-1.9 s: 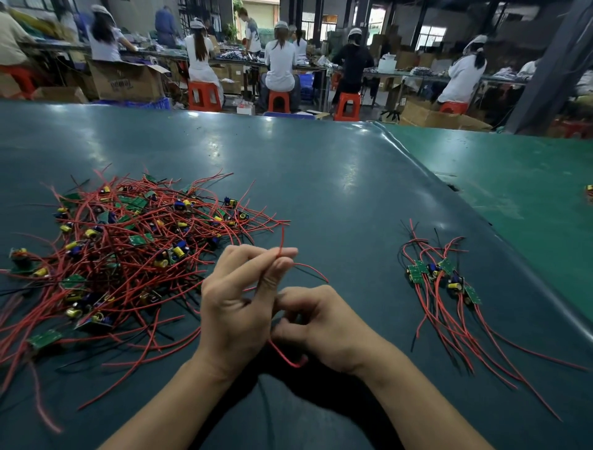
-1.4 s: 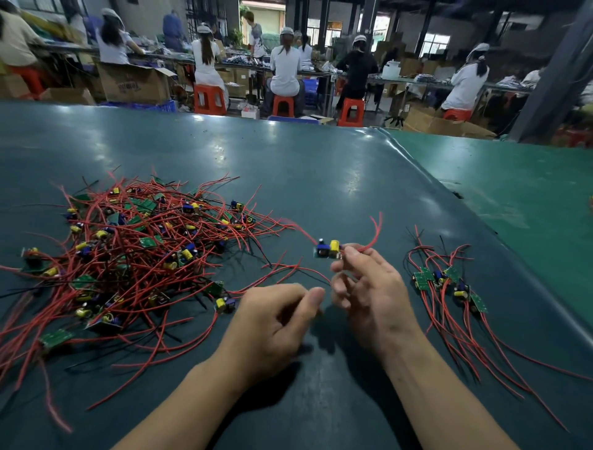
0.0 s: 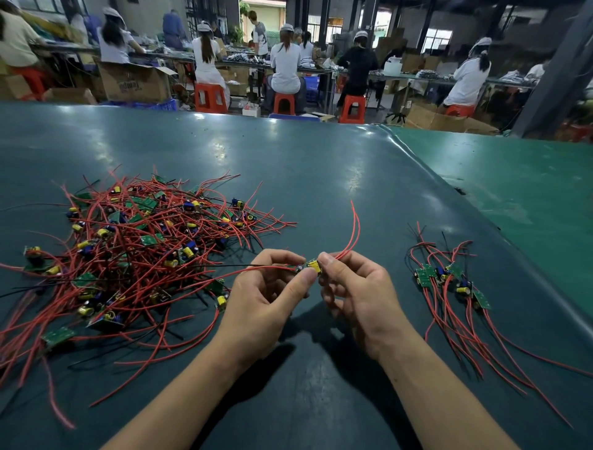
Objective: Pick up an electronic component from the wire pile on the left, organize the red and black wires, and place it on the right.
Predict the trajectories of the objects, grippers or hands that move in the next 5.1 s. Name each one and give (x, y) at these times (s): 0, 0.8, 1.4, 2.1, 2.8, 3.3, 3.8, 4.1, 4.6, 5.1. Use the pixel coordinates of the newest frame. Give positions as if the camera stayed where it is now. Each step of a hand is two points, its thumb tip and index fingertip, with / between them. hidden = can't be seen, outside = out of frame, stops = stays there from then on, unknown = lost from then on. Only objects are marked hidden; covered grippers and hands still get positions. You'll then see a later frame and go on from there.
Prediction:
small circuit board with red and black wires: (310, 267) (307, 263) (288, 247) (295, 249) (314, 276) (307, 275) (324, 298) (330, 303) (311, 275) (456, 278)
left hand: (312, 276)/(305, 267) (307, 269)/(303, 270) (287, 252)/(282, 249) (291, 257)/(303, 265) (325, 288)/(302, 288) (325, 296)/(306, 274) (338, 325)/(317, 299) (331, 324)/(320, 304) (318, 290)/(325, 268) (286, 264)/(291, 264)
right hand: (318, 259)/(319, 267) (346, 239)/(341, 256) (419, 245)/(409, 251) (305, 270)/(303, 256) (320, 259)/(303, 264) (320, 255)/(312, 272) (367, 241)/(355, 249) (387, 243)/(376, 250) (315, 253)/(309, 293) (407, 241)/(382, 251)

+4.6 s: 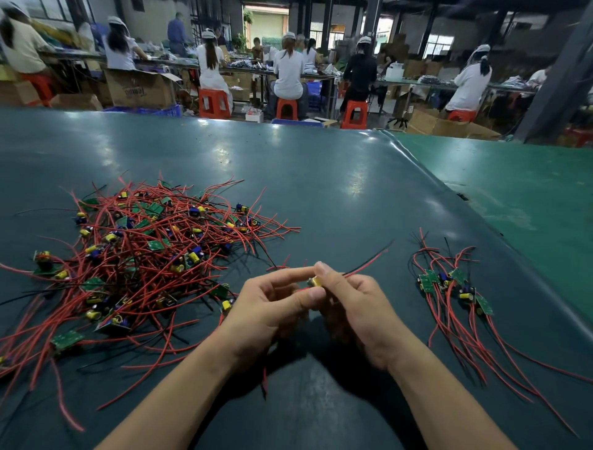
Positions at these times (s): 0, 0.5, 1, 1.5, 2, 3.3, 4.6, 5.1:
small circuit board with red and black wires: (315, 281) (459, 285) stops
small circuit board with red and black wires: hidden hidden hidden hidden (314, 274) (312, 276) (317, 291) (311, 288)
left hand: (322, 296)/(329, 274) (290, 270)/(295, 270) (218, 273)/(217, 256) (206, 265)/(215, 243) (304, 282)/(309, 261) (315, 285)/(304, 283) (313, 293)/(304, 294) (319, 295)/(301, 291)
right hand: (319, 259)/(313, 299) (410, 247)/(385, 257) (375, 246)/(354, 261) (372, 246)/(352, 261) (322, 267)/(317, 267) (345, 253)/(330, 266) (385, 243)/(373, 245) (386, 246)/(377, 250)

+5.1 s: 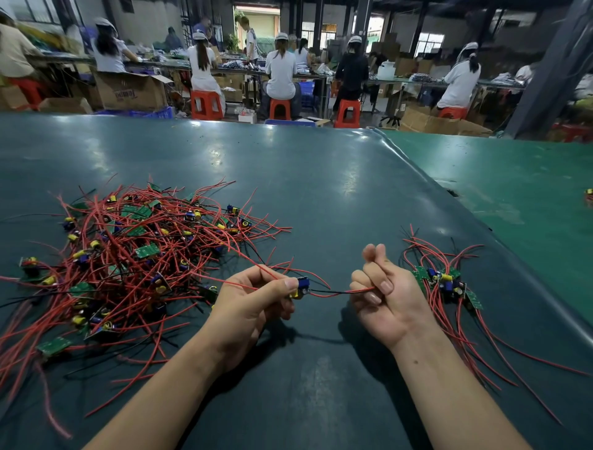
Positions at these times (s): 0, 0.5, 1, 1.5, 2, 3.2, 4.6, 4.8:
small circuit board with red and black wires: (300, 287) (282, 264) (276, 253) (301, 275) (284, 266) (309, 275) (289, 276) (278, 262)
left hand: (307, 293)/(289, 290) (276, 266)/(273, 269) (268, 263)/(265, 260) (298, 282)/(292, 282) (278, 265)/(272, 274) (293, 265)/(312, 291) (296, 270)/(308, 302) (273, 257)/(300, 274)
right hand: (375, 243)/(365, 248) (327, 248)/(348, 241) (347, 247)/(340, 245) (347, 238)/(325, 259) (403, 243)/(388, 250) (316, 263)/(318, 272) (348, 244)/(334, 264) (345, 239)/(336, 263)

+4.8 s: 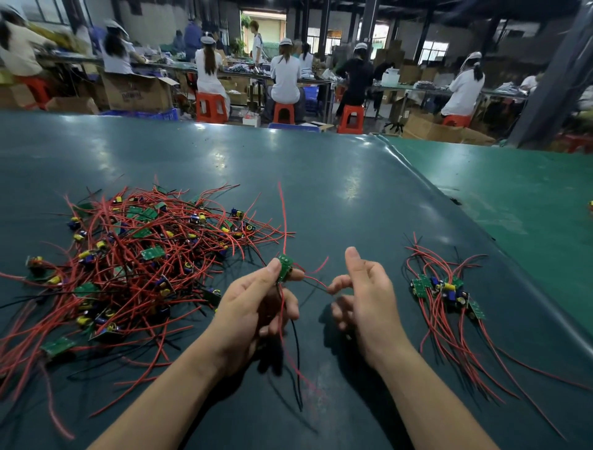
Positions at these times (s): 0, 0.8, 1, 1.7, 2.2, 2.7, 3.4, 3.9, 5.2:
small circuit board with red and black wires: (284, 268) (304, 289) (369, 244) (425, 275) stops
small circuit board with red and black wires: hidden hidden hidden hidden hidden (282, 285) (331, 256) (296, 277) (317, 320)
left hand: (277, 263)/(304, 280) (299, 280)/(313, 290) (288, 266)/(305, 282) (265, 274)/(260, 266) (265, 290)/(257, 293) (288, 279)/(289, 274) (298, 284)/(301, 287) (289, 267)/(296, 278) (324, 317)/(312, 327)
right hand: (349, 246)/(340, 269) (309, 281)/(299, 280) (380, 246)/(372, 256) (382, 260)/(371, 261) (362, 260)/(351, 264) (289, 296)/(292, 264) (340, 258)/(337, 251) (306, 278)/(305, 272) (345, 260)/(349, 263)

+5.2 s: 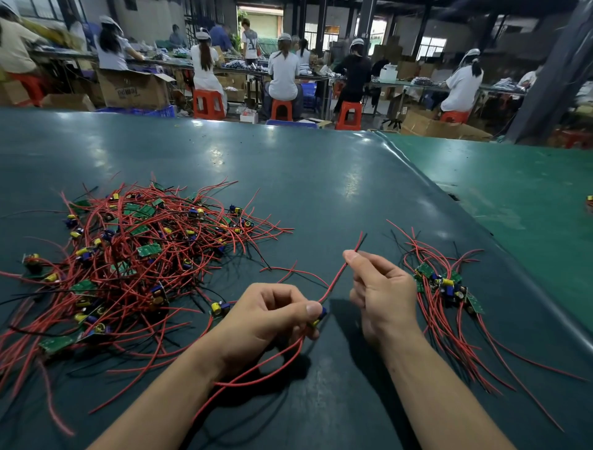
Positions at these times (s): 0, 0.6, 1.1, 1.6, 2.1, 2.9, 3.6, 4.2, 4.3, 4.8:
small circuit board with red and black wires: (317, 315) (310, 300) (313, 311) (315, 313) (313, 315) (280, 274) (298, 278) (305, 289) (307, 293) (303, 287)
left hand: (325, 312)/(312, 322) (309, 297)/(305, 309) (321, 304)/(311, 319) (322, 309)/(308, 320) (316, 310)/(298, 321) (287, 290)/(285, 266) (308, 287)/(303, 276) (317, 300)/(308, 291) (319, 303)/(310, 295) (316, 296)/(308, 290)
right hand: (345, 255)/(349, 258) (310, 281)/(301, 278) (319, 268)/(316, 253) (352, 250)/(351, 243) (331, 258)/(320, 260) (297, 289)/(289, 280) (309, 267)/(293, 267) (362, 245)/(354, 258) (368, 243)/(359, 254) (331, 255)/(328, 267)

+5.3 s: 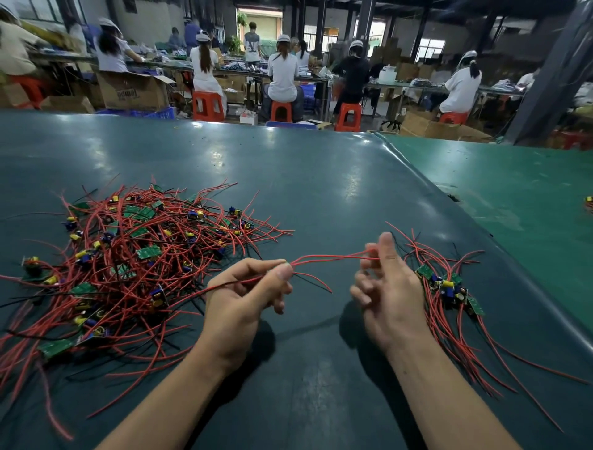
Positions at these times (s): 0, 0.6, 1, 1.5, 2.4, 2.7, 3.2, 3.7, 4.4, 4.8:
small circuit board with red and black wires: (281, 272) (282, 283) (350, 243) (439, 275) stops
small circuit board with red and black wires: hidden hidden hidden hidden (288, 299) (325, 271) (295, 296) (293, 288) (305, 278) (300, 277)
left hand: (294, 273)/(289, 274) (278, 254)/(281, 295) (296, 268)/(280, 313) (211, 282)/(196, 268) (335, 330)/(345, 314) (294, 272)/(302, 302) (293, 284)/(304, 268) (273, 265)/(287, 274) (312, 296)/(307, 270) (292, 278)/(294, 272)
right hand: (373, 237)/(362, 249) (272, 306)/(275, 266) (362, 241)/(346, 263) (382, 252)/(362, 265) (293, 307)/(281, 291) (332, 267)/(322, 268) (302, 296)/(302, 269) (325, 265)/(316, 276) (317, 279)/(315, 282) (326, 268)/(320, 276)

